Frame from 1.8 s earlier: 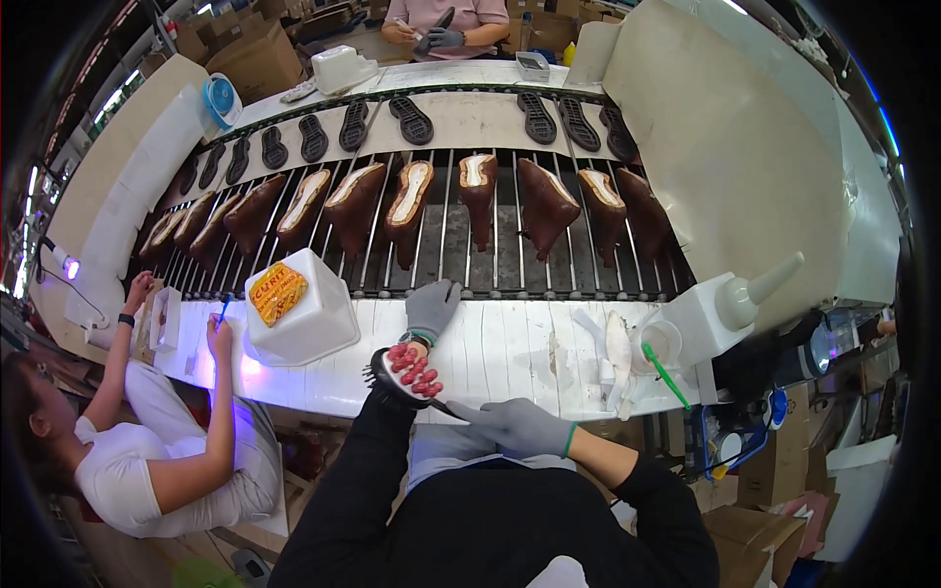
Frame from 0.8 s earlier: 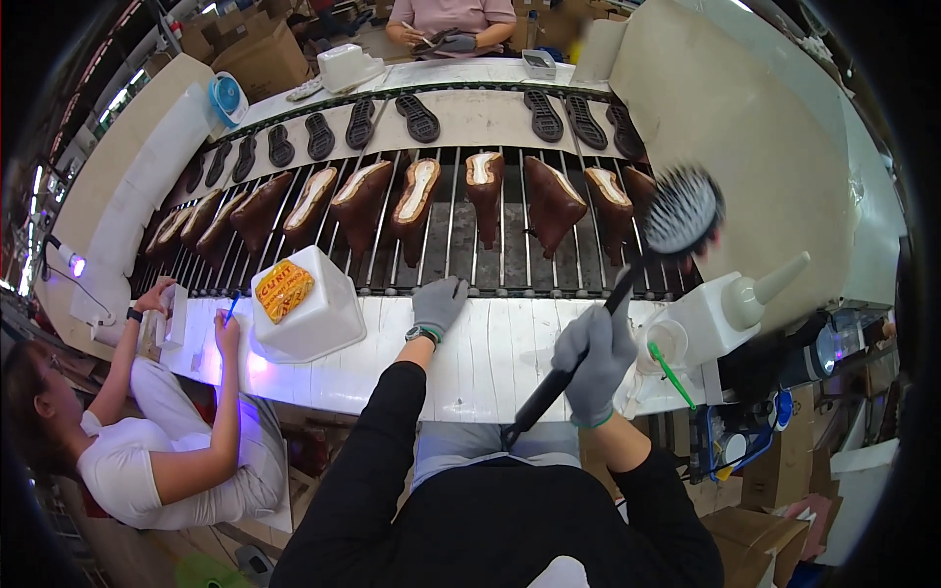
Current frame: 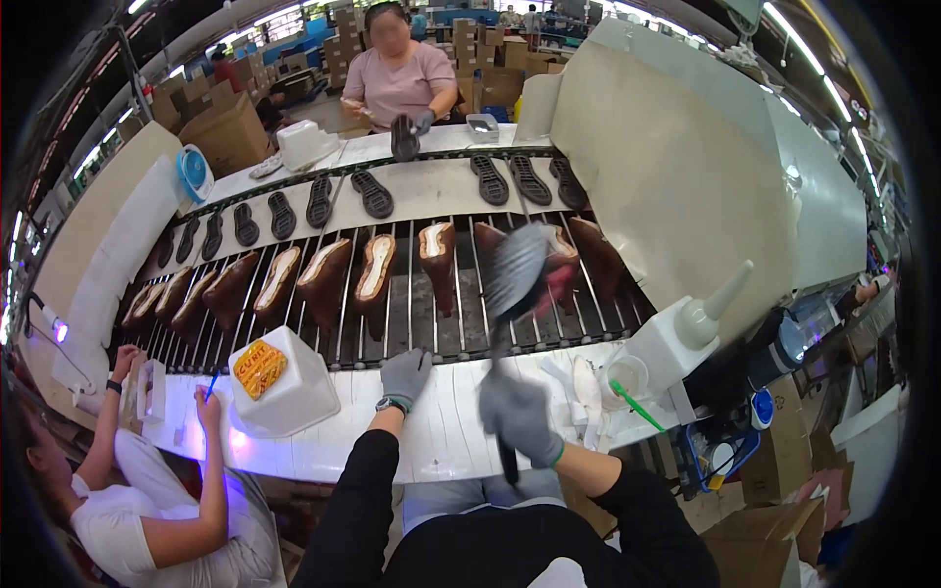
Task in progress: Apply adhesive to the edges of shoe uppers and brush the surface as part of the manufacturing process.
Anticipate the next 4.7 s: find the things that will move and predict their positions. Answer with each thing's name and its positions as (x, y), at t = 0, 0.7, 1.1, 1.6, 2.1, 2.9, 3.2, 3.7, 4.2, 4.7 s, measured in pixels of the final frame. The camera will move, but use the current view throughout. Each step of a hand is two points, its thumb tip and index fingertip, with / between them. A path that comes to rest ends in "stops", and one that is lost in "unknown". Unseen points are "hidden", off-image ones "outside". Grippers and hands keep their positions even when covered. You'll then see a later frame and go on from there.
black long-handled massage brush with red knobs: (519, 278) (537, 236) (504, 258) (351, 463) (358, 389) (453, 283) (404, 376) (544, 254) (493, 304) (402, 373)
left hand: (428, 356)/(417, 364) (441, 365)/(434, 365) (442, 366)/(432, 367) (442, 366)/(432, 366) (459, 388)/(479, 367) unknown
right hand: (478, 402)/(467, 397) (490, 382)/(479, 387) (472, 419)/(449, 408) (448, 434)/(428, 418) (479, 418)/(452, 396) (502, 384)/(489, 385) (486, 426)/(475, 409) (522, 366)/(510, 364) (495, 398)/(485, 400) (478, 420)/(463, 408)

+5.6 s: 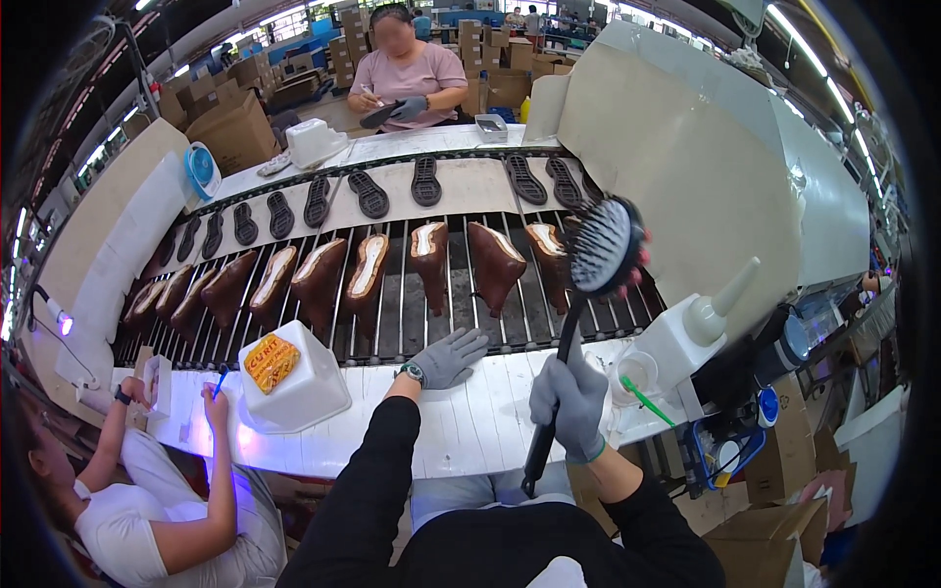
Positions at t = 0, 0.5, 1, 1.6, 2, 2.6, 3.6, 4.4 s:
black long-handled massage brush with red knobs: (604, 253) (381, 456) (419, 372) (405, 431) (407, 446) (477, 318) (518, 253) (578, 283)
left hand: (471, 372)/(485, 348) (470, 370)/(480, 345) (458, 350)/(455, 320) (437, 329)/(420, 308) (430, 327)/(412, 310) (426, 322)/(409, 307) (456, 345)/(462, 324) (458, 349)/(465, 329)
right hand: (535, 386)/(528, 404) (505, 455)/(489, 451) (510, 428)/(501, 432) (501, 469)/(485, 462) (509, 453)/(492, 444) (511, 420)/(501, 426) (518, 406)/(506, 404) (514, 428)/(501, 430)

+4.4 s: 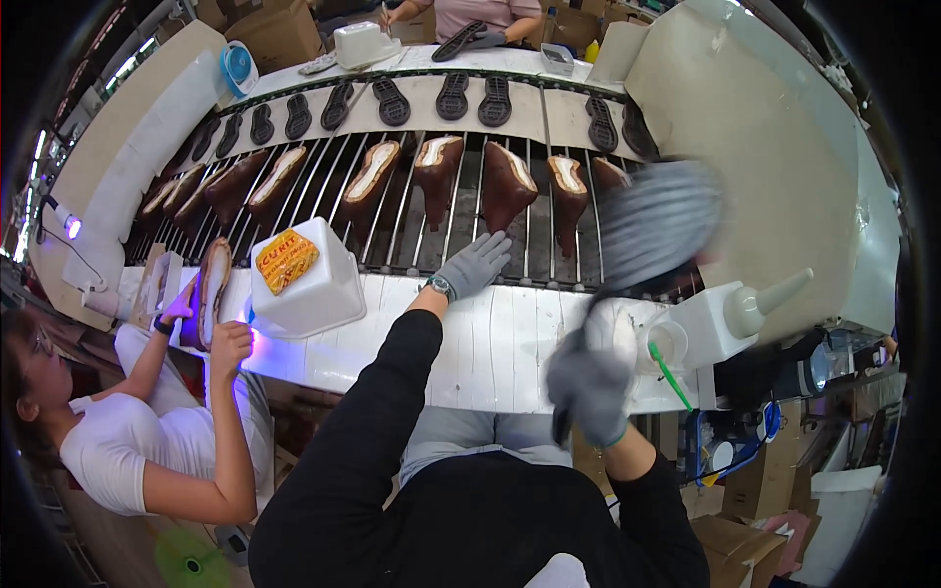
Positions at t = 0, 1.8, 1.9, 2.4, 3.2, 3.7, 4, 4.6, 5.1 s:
black long-handled massage brush with red knobs: (657, 234) (617, 188) (676, 230) (433, 355) (432, 368) (685, 218) (506, 305) (452, 362) (475, 355)
left hand: (494, 273)/(506, 254) (507, 283)/(521, 264) (508, 281)/(528, 266) (508, 279)/(524, 265) (453, 230)/(451, 232) (447, 229)/(445, 231) (442, 228)/(435, 228) (426, 228)/(418, 228) (422, 228)/(415, 228)
right hand: (556, 373)/(541, 371) (595, 333)/(591, 343) (580, 354)/(578, 359) (520, 399)/(504, 386) (545, 395)/(527, 387) (615, 342)/(600, 342) (589, 378)/(577, 371) (573, 395)/(566, 389) (574, 401)/(558, 379)

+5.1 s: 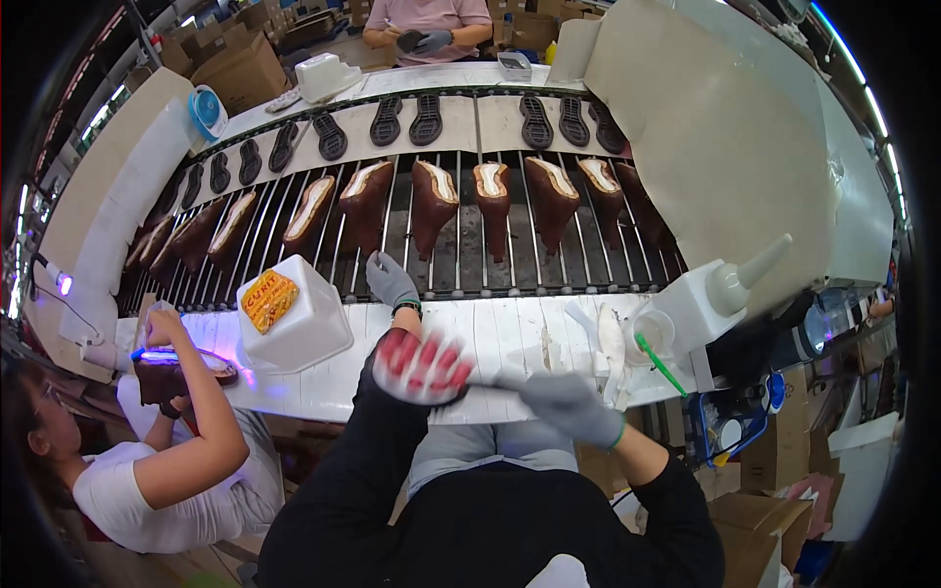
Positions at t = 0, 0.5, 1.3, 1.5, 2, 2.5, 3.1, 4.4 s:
black long-handled massage brush with red knobs: (426, 369) (589, 194) (622, 206) (396, 371) (540, 202) (518, 254) (447, 242) (765, 247)
left hand: (385, 249)/(380, 249) (406, 249)/(392, 244) (450, 256)/(439, 243) (446, 258)/(435, 246) (454, 262)/(447, 251) (454, 259)/(450, 258) (469, 271)/(467, 265) (454, 269)/(454, 262)
right hand: (535, 406)/(513, 385) (559, 357)/(547, 347) (541, 351)/(527, 340) (506, 392)/(488, 371) (543, 347)/(530, 328) (524, 369)/(512, 360) (531, 338)/(516, 320) (719, 356)/(715, 332)

